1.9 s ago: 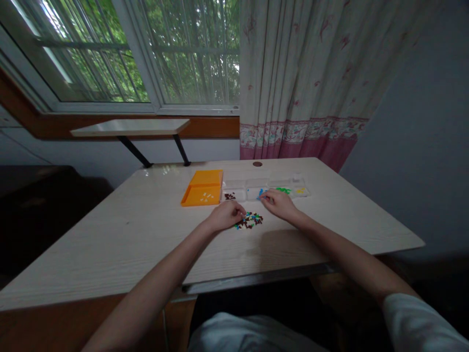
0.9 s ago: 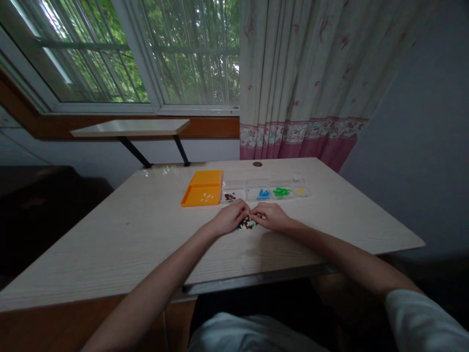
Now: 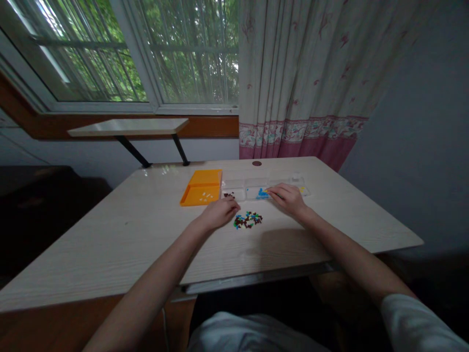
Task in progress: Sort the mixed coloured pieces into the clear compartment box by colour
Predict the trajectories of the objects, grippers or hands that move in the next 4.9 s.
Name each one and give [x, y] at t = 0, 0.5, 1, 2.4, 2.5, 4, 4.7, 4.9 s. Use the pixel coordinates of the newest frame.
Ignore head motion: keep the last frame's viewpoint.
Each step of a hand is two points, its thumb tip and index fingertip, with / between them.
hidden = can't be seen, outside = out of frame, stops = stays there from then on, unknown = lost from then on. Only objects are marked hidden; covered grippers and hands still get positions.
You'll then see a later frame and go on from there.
small yellow piece: [266, 191] [303, 187] hidden hidden hidden hidden hidden hidden
left hand: [237, 209]/[239, 211] [238, 214]/[242, 216] [240, 212]/[242, 215] [235, 216]/[240, 218] [235, 216]/[239, 219] [243, 211]/[249, 211] [240, 212]/[243, 210] [240, 212]/[240, 212]
right hand: [269, 193]/[266, 192] [306, 185]/[306, 186] [288, 186]/[289, 189] [266, 196]/[264, 193] [266, 196]/[264, 193] [261, 198]/[258, 197] [267, 190]/[265, 189] [268, 188]/[266, 188]

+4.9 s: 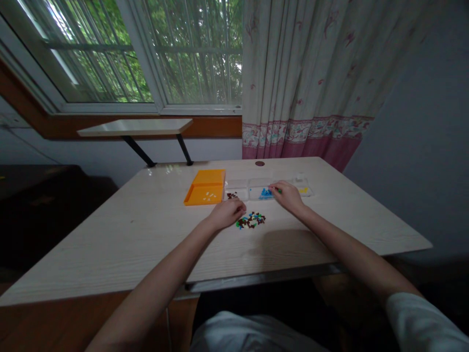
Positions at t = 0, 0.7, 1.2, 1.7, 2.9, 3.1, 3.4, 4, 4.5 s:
small blue piece: hidden [253, 209] [267, 192] [268, 191] hidden hidden hidden hidden hidden
small dark brown piece: hidden hidden hidden hidden [252, 205] [253, 205] [253, 206] [244, 194] [232, 194]
left hand: [243, 212]/[244, 212] [250, 209]/[250, 211] [248, 213]/[254, 213] [245, 212]/[248, 212] [251, 209]/[252, 207] [251, 209]/[252, 208] [251, 209]/[252, 207] [241, 198]/[241, 195] [233, 195]/[230, 194]
right hand: [271, 188]/[269, 188] [254, 213]/[254, 211] [270, 194]/[268, 193] [272, 193]/[270, 192] [256, 210]/[254, 207] [256, 210]/[254, 208] [256, 209]/[255, 207] [260, 211]/[255, 211] [260, 209]/[259, 209]

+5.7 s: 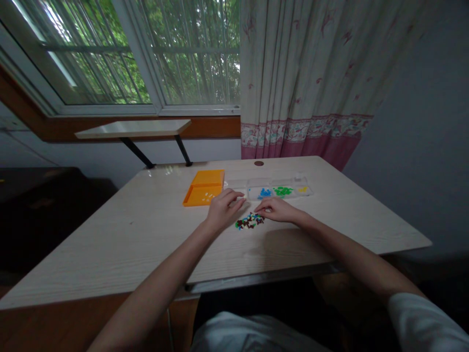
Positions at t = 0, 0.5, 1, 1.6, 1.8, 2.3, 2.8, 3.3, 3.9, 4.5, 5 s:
small white piece: [245, 197] [233, 193] [219, 191] hidden hidden hidden hidden hidden hidden hidden hidden
small dark brown piece: hidden hidden [258, 214] [258, 205] [255, 203] [253, 205] [241, 193] [236, 196] hidden hidden hidden
small white piece: hidden hidden hidden hidden hidden hidden hidden [261, 214] [255, 205] [253, 205] [244, 198]
left hand: [243, 200]/[243, 198] [233, 194]/[231, 193] [218, 193]/[216, 193] [227, 197]/[228, 196] [249, 208]/[248, 205] [250, 207]/[250, 205] [238, 196]/[239, 193] [233, 193]/[233, 192] [250, 208]/[251, 205] [249, 206]/[251, 204] [242, 199]/[242, 199]
right hand: [260, 213]/[255, 212] [261, 215]/[258, 216] [260, 214]/[259, 215] [259, 206]/[259, 206] [257, 203]/[256, 203] [254, 205]/[253, 205] [265, 210]/[262, 212] [265, 215]/[262, 217] [255, 207]/[255, 208] [256, 206]/[256, 209] [266, 220]/[262, 219]

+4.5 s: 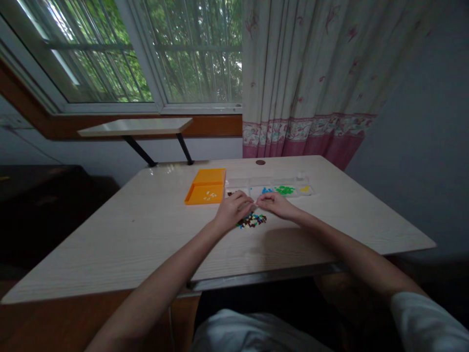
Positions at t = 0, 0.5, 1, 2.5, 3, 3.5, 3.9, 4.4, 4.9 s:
small white piece: [255, 203] [246, 196] [207, 191] hidden hidden hidden hidden hidden hidden
small dark brown piece: hidden hidden [267, 216] [252, 196] [231, 191] hidden hidden hidden hidden
small green piece: hidden hidden hidden hidden [261, 212] [258, 202] [255, 205] [266, 192] [272, 186]
left hand: [251, 205]/[252, 203] [244, 197]/[244, 197] [207, 193]/[205, 194] [248, 199]/[248, 198] [230, 190]/[230, 190] [252, 206]/[250, 203] [254, 208]/[253, 206] [247, 208]/[255, 207] [245, 210]/[248, 208]
right hand: [258, 205]/[257, 207] [268, 218]/[264, 218] [270, 218]/[267, 217] [265, 213]/[262, 213] [264, 212]/[263, 213] [261, 204]/[260, 204] [258, 207]/[257, 205] [267, 196]/[265, 195] [275, 190]/[272, 189]

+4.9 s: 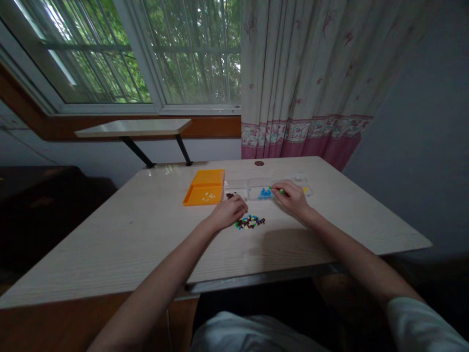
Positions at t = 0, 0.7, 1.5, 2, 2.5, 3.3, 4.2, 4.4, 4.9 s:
small dark brown piece: hidden hidden [253, 206] [245, 195] [233, 193] hidden hidden hidden hidden
small white piece: hidden hidden hidden hidden hidden [254, 205] [247, 200] [240, 193] [239, 192]
left hand: [243, 211]/[247, 210] [244, 211]/[246, 212] [251, 208]/[251, 207] [244, 198]/[244, 198] [231, 192]/[231, 192] [251, 210]/[251, 209] [246, 204]/[246, 202] [239, 195]/[239, 194] [237, 194]/[236, 192]
right hand: [273, 191]/[271, 190] [273, 195]/[271, 195] [256, 208]/[254, 206] [255, 213]/[251, 211] [256, 215]/[251, 214] [256, 207]/[255, 206] [257, 213]/[258, 213] [258, 220]/[261, 219] [259, 217]/[261, 219]

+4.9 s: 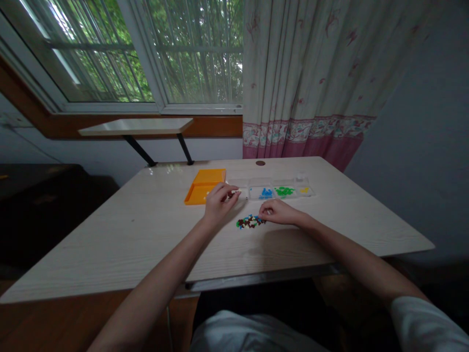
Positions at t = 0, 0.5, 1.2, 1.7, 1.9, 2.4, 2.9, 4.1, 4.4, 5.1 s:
small white piece: [240, 192] hidden hidden hidden [233, 193] [250, 206] [253, 203] [211, 189] [206, 192] hidden
left hand: [238, 193]/[237, 191] [228, 194]/[227, 193] [228, 196]/[226, 196] [228, 201]/[227, 199] [228, 197]/[225, 198] [247, 210]/[251, 213] [252, 206]/[252, 206] [212, 189]/[210, 188] [205, 193]/[205, 191] [252, 210]/[253, 209]
right hand: [260, 217]/[262, 219] [260, 207]/[262, 209] [261, 209]/[262, 211] [263, 208]/[263, 211] [263, 209]/[263, 211] [254, 213]/[254, 206] [257, 208]/[255, 206] [261, 212]/[261, 213] [262, 211]/[262, 212] [256, 208]/[257, 211]

